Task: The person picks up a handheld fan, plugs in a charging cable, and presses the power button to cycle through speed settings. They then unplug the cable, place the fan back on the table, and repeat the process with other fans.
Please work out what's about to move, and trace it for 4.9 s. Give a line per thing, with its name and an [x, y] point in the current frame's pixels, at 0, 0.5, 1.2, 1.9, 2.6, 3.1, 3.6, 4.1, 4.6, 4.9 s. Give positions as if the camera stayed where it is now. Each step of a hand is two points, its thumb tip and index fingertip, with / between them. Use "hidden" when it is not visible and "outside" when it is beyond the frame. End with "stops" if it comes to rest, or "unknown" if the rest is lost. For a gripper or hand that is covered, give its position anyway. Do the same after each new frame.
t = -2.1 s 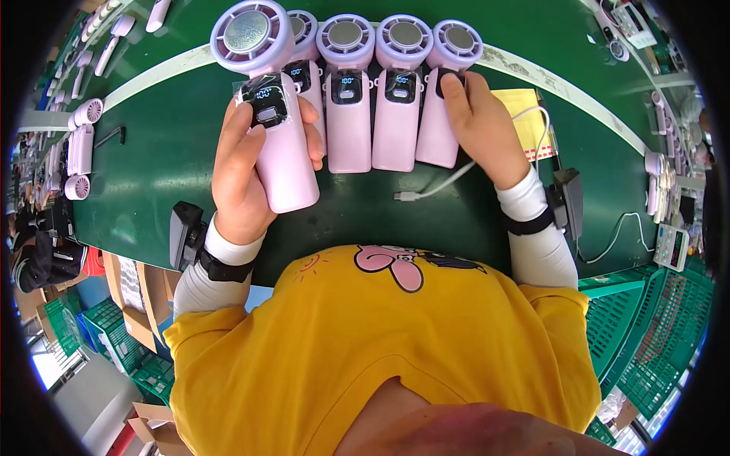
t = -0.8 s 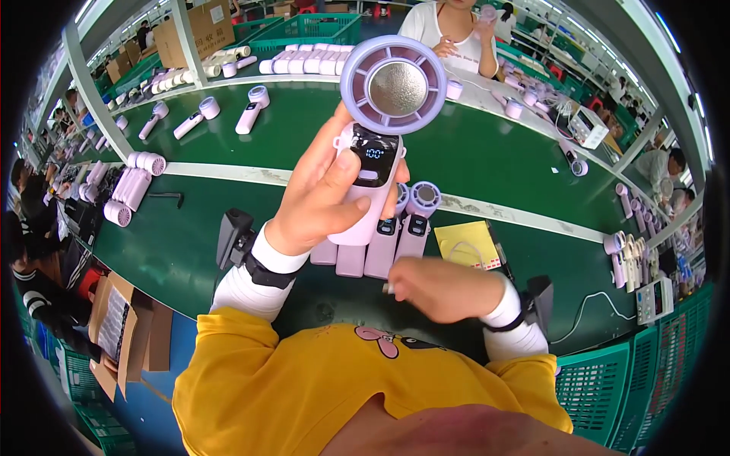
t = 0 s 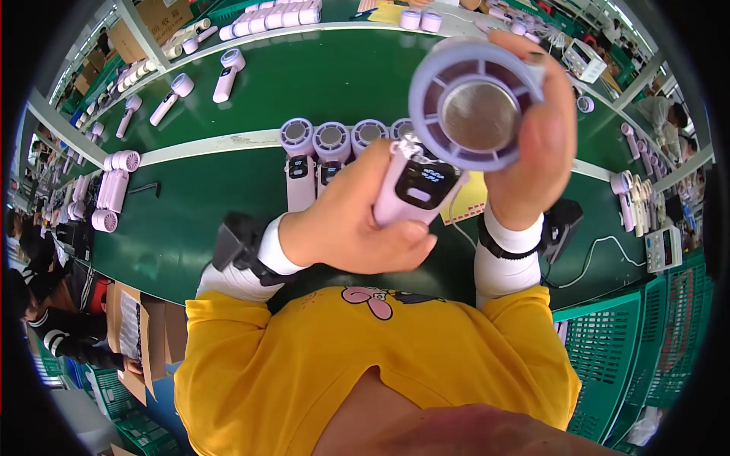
lilac handheld fan: [436, 169] [406, 182] [155, 181] [204, 423] [351, 143] [366, 116] [365, 108] [138, 408] [190, 44] [275, 66]
white charging cable: [462, 231] [446, 243] [475, 159] [477, 170] [442, 210] [447, 228] [441, 206] [499, 185] [520, 188] [537, 202]
left hand: [425, 205]/[427, 143] [415, 196]/[415, 145] [151, 309]/[245, 155] outside/[171, 423] [330, 131]/[391, 145] [362, 151]/[369, 52] [364, 152]/[383, 72] [145, 397]/[74, 307] [219, 66]/[209, 52] [279, 81]/[276, 78]
right hand: [529, 97]/[491, 37] [486, 105]/[424, 85] [579, 119]/[505, 55] [543, 86]/[509, 55] [456, 153]/[434, 171] [420, 152]/[427, 173] [414, 134]/[415, 150] [584, 101]/[547, 87] [648, 142]/[613, 116] [673, 213]/[639, 171]

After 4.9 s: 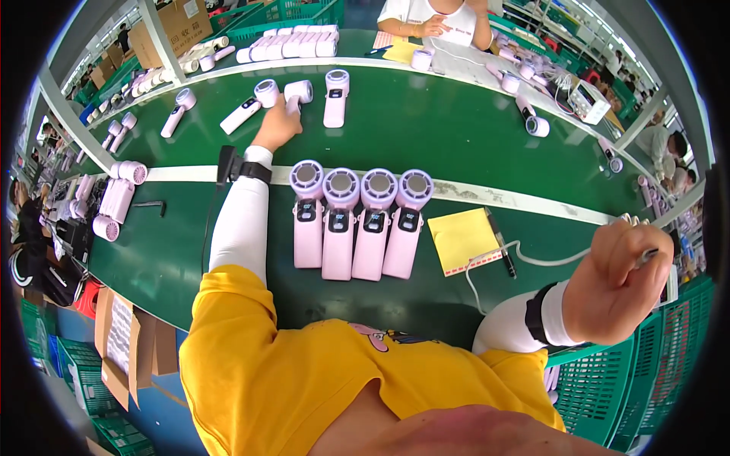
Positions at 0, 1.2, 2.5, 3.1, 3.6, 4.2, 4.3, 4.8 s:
lilac handheld fan: [295, 100] [403, 112] stops
lilac handheld fan: [307, 217] [424, 219] [162, 359] [201, 421] [364, 228] [335, 184] [334, 185] [281, 177]
white charging cable: [536, 261] [459, 267] [501, 236] [482, 244] [433, 291] [417, 276] [414, 274] [419, 251]
left hand: [298, 116]/[296, 112] [408, 265]/[393, 207] [192, 394]/[205, 293] [197, 444]/[155, 387] [345, 233]/[392, 206] [343, 232]/[365, 148] [345, 229]/[360, 138] [311, 196]/[323, 111]
right hand: [660, 274]/[631, 238] [532, 182]/[495, 113] [573, 179]/[520, 161] [510, 175]/[490, 168] [421, 253]/[419, 251] [392, 198]/[396, 212] [391, 194]/[394, 207] [421, 179]/[418, 176]

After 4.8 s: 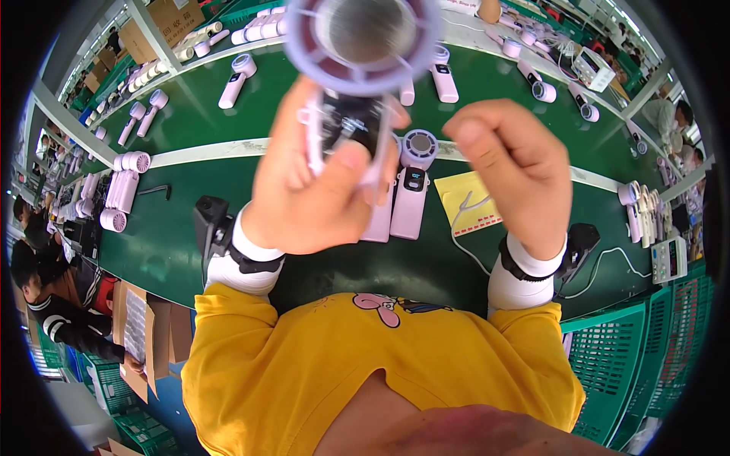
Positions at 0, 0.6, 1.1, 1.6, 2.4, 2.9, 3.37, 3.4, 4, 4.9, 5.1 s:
lilac handheld fan: [354, 114] [215, 409] [314, 70] [354, 83] stops
lilac handheld fan: [352, 188] [352, 188] [352, 188] [352, 172] [432, 178] [425, 221] [375, 212] [362, 215] [158, 406] [349, 215] [355, 199]
white charging cable: [468, 207] [535, 198] [550, 205] [549, 198] [484, 227] [464, 263] [476, 186] [483, 185] [536, 177] [412, 236] [454, 258]
left hand: [363, 148]/[365, 65] [205, 424]/[122, 373] [315, 83]/[309, 78] [365, 197]/[358, 176] [419, 228]/[395, 177] [418, 217]/[422, 183] [381, 236]/[426, 195] [343, 226]/[403, 188] [196, 415]/[117, 330] [306, 207]/[383, 135] [350, 217]/[370, 112]
right hand: [469, 134]/[462, 133] [631, 129]/[602, 105] [673, 175]/[644, 141] [670, 162]/[645, 121] [548, 152]/[480, 71] [475, 104]/[441, 101] [531, 83]/[503, 70] [541, 85]/[512, 71] [607, 101]/[586, 84] [434, 240]/[417, 229] [425, 218]/[430, 215]

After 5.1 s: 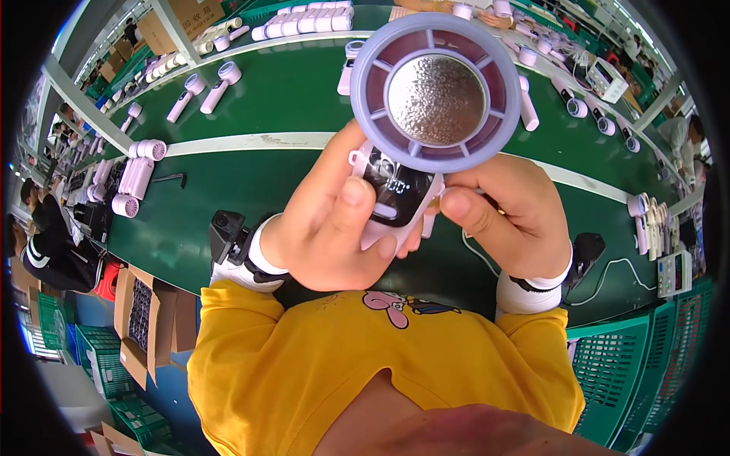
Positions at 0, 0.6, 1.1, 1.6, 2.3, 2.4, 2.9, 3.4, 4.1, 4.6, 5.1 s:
lilac handheld fan: [401, 171] [351, 127] [350, 125] [273, 104] [179, 288] [220, 87] [338, 69] [379, 69] stops
lilac handheld fan: [378, 177] [378, 177] [378, 177] [378, 177] [378, 177] [378, 177] [378, 177] [356, 166] [378, 158] [385, 185] [143, 277]
white charging cable: [470, 242] [450, 231] [440, 222] [454, 174] [494, 166] [503, 167] [530, 178] [530, 171] [417, 197] [433, 107] [432, 154]
left hand: [385, 197]/[403, 111] [382, 184]/[367, 88] [379, 177]/[366, 90] [248, 130]/[292, 83] [204, 305]/[160, 229] [256, 144]/[245, 98] [336, 82]/[328, 64] [350, 190]/[341, 174] [376, 203]/[363, 167] [388, 211]/[406, 172] [174, 348]/[143, 248]
right hand: [447, 204]/[450, 204] [411, 149]/[416, 152] [406, 148]/[399, 144] [473, 105]/[459, 96] [588, 109]/[566, 83] [609, 120]/[584, 90] [656, 162]/[623, 125] [642, 133]/[616, 98] [457, 111]/[405, 71] [402, 126]/[390, 91] [447, 88]/[424, 67]

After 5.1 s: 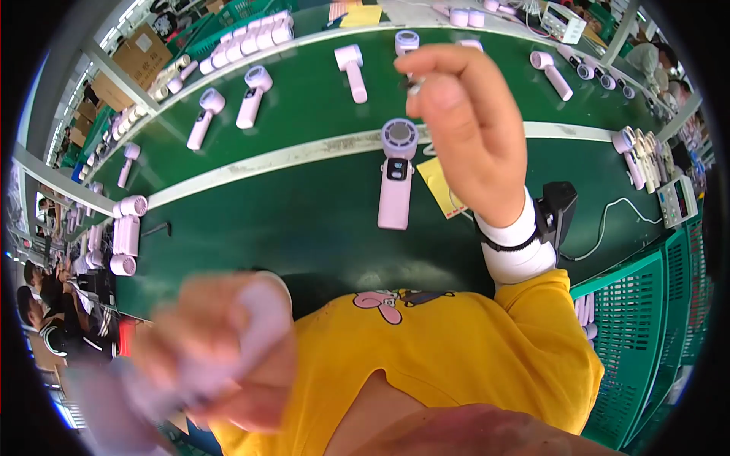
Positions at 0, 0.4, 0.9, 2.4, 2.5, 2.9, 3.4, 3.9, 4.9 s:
lilac handheld fan: [171, 382] [151, 373] [146, 290] [98, 211] [100, 201] [100, 297] [307, 79] [332, 73] [332, 73]
white charging cable: [439, 160] [388, 104] [411, 193] [356, 229] [354, 221] [442, 156] [513, 166] [504, 158] [357, 228]
left hand: [223, 428]/[158, 343] [220, 446]/[145, 357] [210, 331]/[169, 225] [280, 190]/[263, 98] [269, 188]/[260, 100] [102, 349]/[58, 273] [333, 95]/[332, 84] [363, 110]/[354, 105] [366, 240]/[355, 201]
right hand: [444, 84]/[410, 63] [395, 121]/[388, 109] [390, 126]/[386, 122] [325, 153]/[333, 150] [327, 150]/[335, 147] [575, 52]/[523, 26] [694, 175]/[668, 119] [685, 163]/[644, 132] [416, 128]/[359, 42]

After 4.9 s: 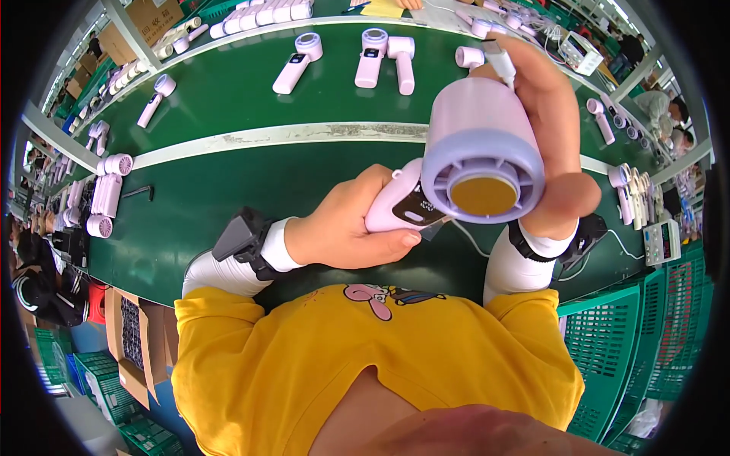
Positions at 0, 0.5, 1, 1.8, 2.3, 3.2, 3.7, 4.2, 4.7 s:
lilac handheld fan: [439, 188] [405, 191] [396, 192] [120, 284] [334, 132] [366, 112] [366, 118] [95, 292] [317, 75]
white charging cable: [470, 237] [453, 226] [449, 205] [476, 194] [466, 225] [449, 233] [444, 230] [511, 173] [562, 191]
left hand: [411, 241]/[402, 199] [394, 224]/[398, 183] [412, 236]/[428, 185] [219, 399]/[106, 214] [333, 170]/[369, 104] [366, 183]/[343, 66] [380, 181]/[351, 60] [156, 434]/[71, 335] [333, 74]/[334, 66]
right hand: [590, 173]/[485, 48] [442, 107]/[386, 117] [487, 67]/[450, 57] [478, 87]/[466, 78] [444, 143]/[433, 155] [411, 154]/[411, 154] [416, 157]/[414, 157] [605, 96]/[575, 65] [688, 187]/[673, 145]

